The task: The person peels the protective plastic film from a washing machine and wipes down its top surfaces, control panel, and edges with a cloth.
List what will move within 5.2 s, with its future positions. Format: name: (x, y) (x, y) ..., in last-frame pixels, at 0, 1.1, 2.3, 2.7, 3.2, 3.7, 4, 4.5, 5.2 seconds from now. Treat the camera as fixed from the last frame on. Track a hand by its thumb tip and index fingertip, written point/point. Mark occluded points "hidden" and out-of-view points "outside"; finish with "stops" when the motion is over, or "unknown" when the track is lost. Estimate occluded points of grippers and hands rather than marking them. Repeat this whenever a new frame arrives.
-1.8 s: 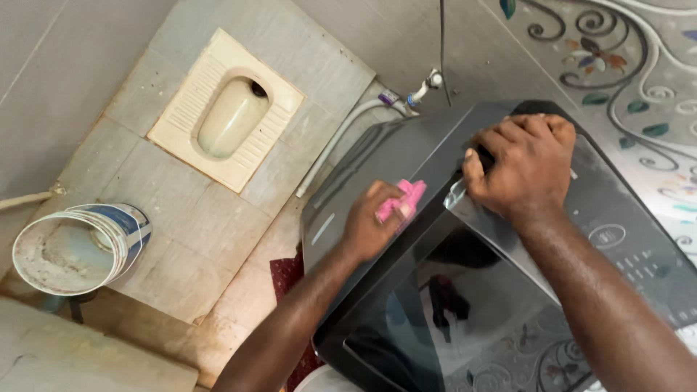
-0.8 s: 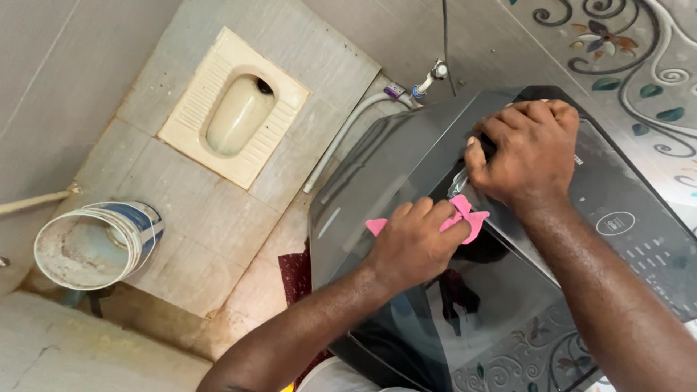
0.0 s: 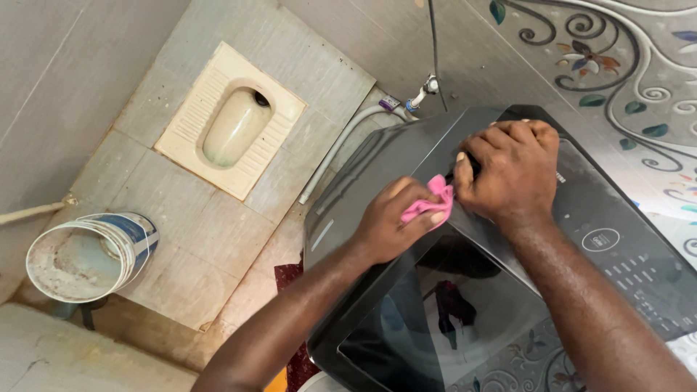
pink cloth: (431, 203) (425, 150) (389, 174) (406, 164) (416, 150) (420, 150) (451, 147) (418, 150) (431, 147)
left hand: (436, 218)/(431, 203) (415, 166)/(423, 144) (388, 186)/(391, 173) (403, 175)/(408, 159) (414, 158)/(418, 147) (414, 163)/(419, 148) (436, 161)/(441, 143) (412, 162)/(416, 149) (417, 162)/(424, 144)

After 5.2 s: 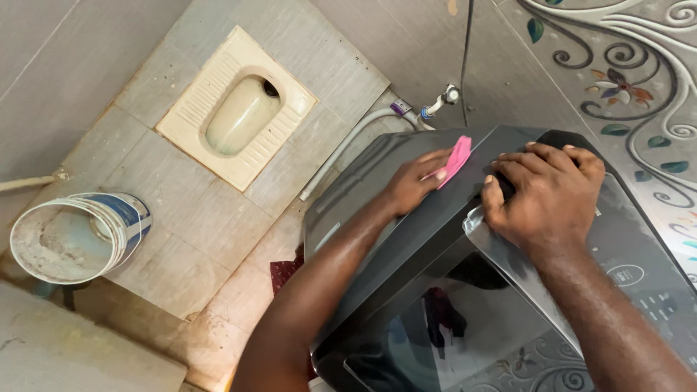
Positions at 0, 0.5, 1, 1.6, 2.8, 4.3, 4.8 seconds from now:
pink cloth: (456, 159) (455, 138) (407, 166) (427, 166) (388, 175) (381, 260) (359, 246)
left hand: (441, 173)/(449, 155) (448, 149)/(451, 139) (402, 176)/(405, 168) (419, 177)/(425, 164) (384, 182)/(386, 175) (364, 270)/(375, 256) (352, 259)/(362, 246)
right hand: (493, 179)/(501, 173) (482, 185)/(493, 165) (448, 205)/(460, 170) (441, 205)/(450, 172) (439, 189)/(452, 164) (441, 187)/(452, 172) (444, 191)/(456, 176)

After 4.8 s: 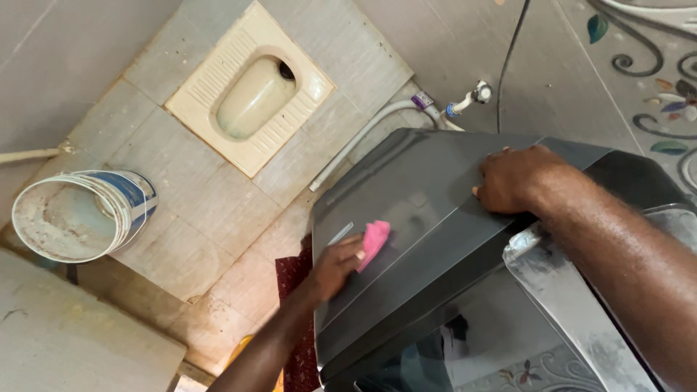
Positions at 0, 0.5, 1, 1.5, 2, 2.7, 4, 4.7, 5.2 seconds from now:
pink cloth: (372, 243) (347, 235) (404, 261) (435, 281) (460, 254) (464, 224) (491, 165) (522, 167) (393, 180)
left hand: (364, 256)/(376, 243) (340, 250)/(345, 234) (385, 277)/(397, 260) (418, 296)/(430, 289) (442, 270)/(454, 253) (444, 238)/(457, 218) (476, 175)/(481, 158) (494, 173)/(508, 153) (386, 193)/(391, 182)
right hand: (477, 192)/(490, 175) (471, 194)/(479, 176) (472, 193)/(482, 176) (470, 194)/(478, 175) (470, 198)/(477, 182) (479, 196)/(481, 186) (509, 232)/(516, 201) (514, 235)/(522, 203) (507, 222)/(523, 198)

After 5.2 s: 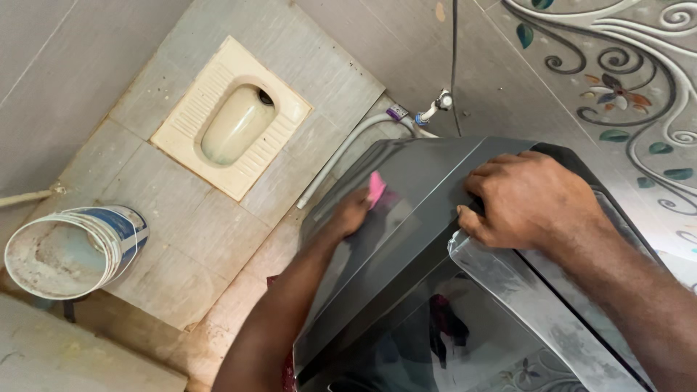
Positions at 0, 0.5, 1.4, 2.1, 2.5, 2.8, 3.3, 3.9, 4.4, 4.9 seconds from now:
pink cloth: (375, 188) (425, 203) (356, 233) (403, 196) (351, 233) (387, 201) (325, 233) (340, 235) (313, 228) (326, 240)
left hand: (370, 200)/(374, 190) (408, 221)/(421, 202) (353, 246)/(356, 228) (393, 212)/(398, 195) (348, 244)/(354, 230) (382, 214)/(385, 198) (323, 243)/(326, 233) (335, 248)/(337, 235) (322, 226)/(316, 226) (323, 245)/(324, 241)
right hand: (459, 211)/(475, 189) (463, 213)/(475, 183) (472, 199)/(482, 182) (474, 203)/(481, 182) (470, 206)/(473, 185) (429, 212)/(420, 194) (394, 220)/(403, 198) (391, 222)/(403, 202) (388, 223)/(398, 202) (385, 222)/(390, 198)

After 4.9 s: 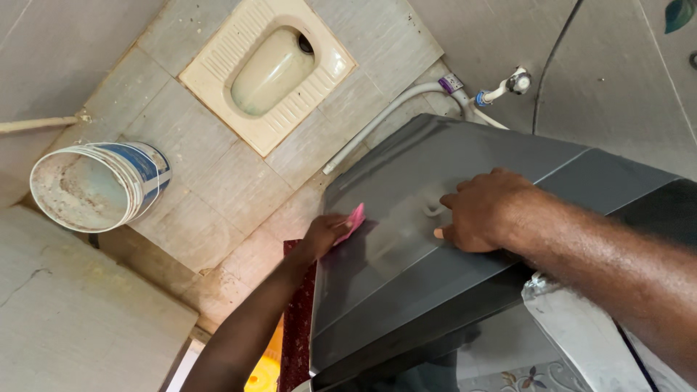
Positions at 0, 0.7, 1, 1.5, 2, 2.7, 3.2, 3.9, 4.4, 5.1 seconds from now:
pink cloth: (353, 222) (355, 225) (348, 231) (385, 194) (401, 198) (501, 172) (512, 147) (517, 173) (517, 173) (496, 164)
left hand: (349, 227)/(349, 222) (359, 218)/(346, 224) (346, 228)/(340, 239) (383, 201)/(383, 186) (396, 206)/(402, 193) (490, 186)/(505, 159) (492, 162)/(503, 149) (501, 186)/(512, 162) (511, 180)/(522, 161) (490, 175)/(496, 159)
right hand: (440, 233)/(446, 202) (443, 233)/(445, 198) (447, 230)/(445, 198) (456, 208)/(466, 188) (484, 231)/(486, 224) (485, 234)/(484, 225) (475, 217)/(477, 212) (574, 221)/(548, 187) (569, 217)/(549, 184) (563, 215)/(547, 184)

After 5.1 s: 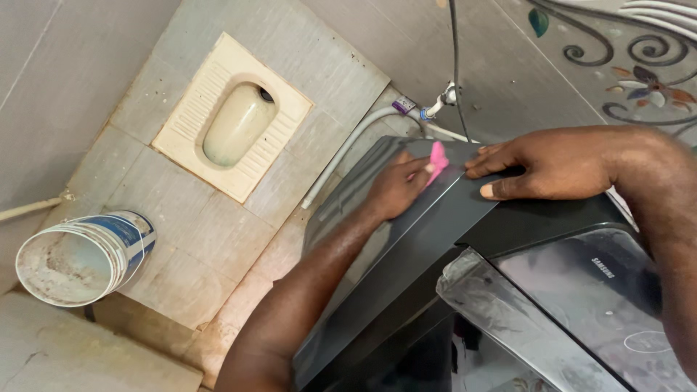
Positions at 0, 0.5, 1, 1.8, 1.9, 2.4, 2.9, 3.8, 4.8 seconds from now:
pink cloth: (437, 161) (445, 160) (441, 208) (480, 225) (530, 227) (493, 208) (467, 205) (484, 187) (427, 201)
left hand: (432, 172)/(437, 156) (440, 172)/(445, 154) (436, 223)/(445, 204) (472, 243)/(484, 217) (520, 250)/(534, 225) (491, 227)/(501, 204) (468, 221)/(474, 198) (491, 200)/(499, 176) (432, 209)/(435, 193)
right hand: (483, 195)/(474, 171) (488, 196)/(480, 164) (490, 191)/(473, 164) (476, 155)/(483, 163) (478, 150)/(483, 167) (477, 146)/(476, 159) (478, 145)/(473, 159) (481, 126)/(479, 146) (474, 121)/(473, 139)

